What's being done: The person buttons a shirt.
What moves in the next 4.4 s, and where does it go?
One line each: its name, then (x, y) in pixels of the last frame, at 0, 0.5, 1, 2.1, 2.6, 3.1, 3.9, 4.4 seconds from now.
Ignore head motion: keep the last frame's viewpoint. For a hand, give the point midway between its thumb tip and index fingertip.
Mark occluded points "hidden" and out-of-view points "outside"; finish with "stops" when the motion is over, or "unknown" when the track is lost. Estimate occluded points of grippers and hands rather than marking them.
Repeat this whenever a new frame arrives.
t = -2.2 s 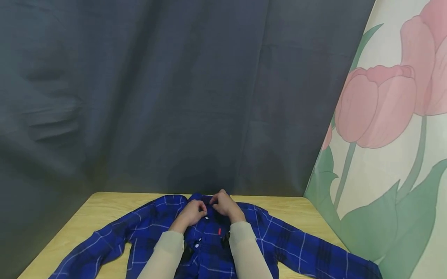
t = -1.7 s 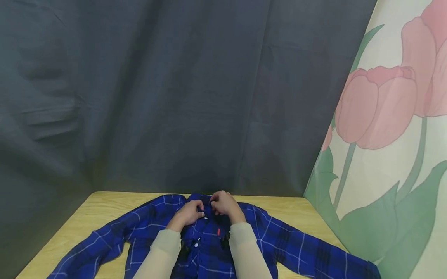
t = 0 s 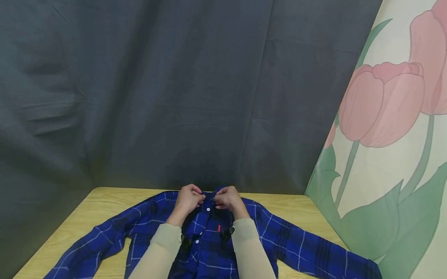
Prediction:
right hand: (220, 199) (220, 196) (220, 194) (220, 194) (228, 196) (228, 193) (225, 191) (227, 200)

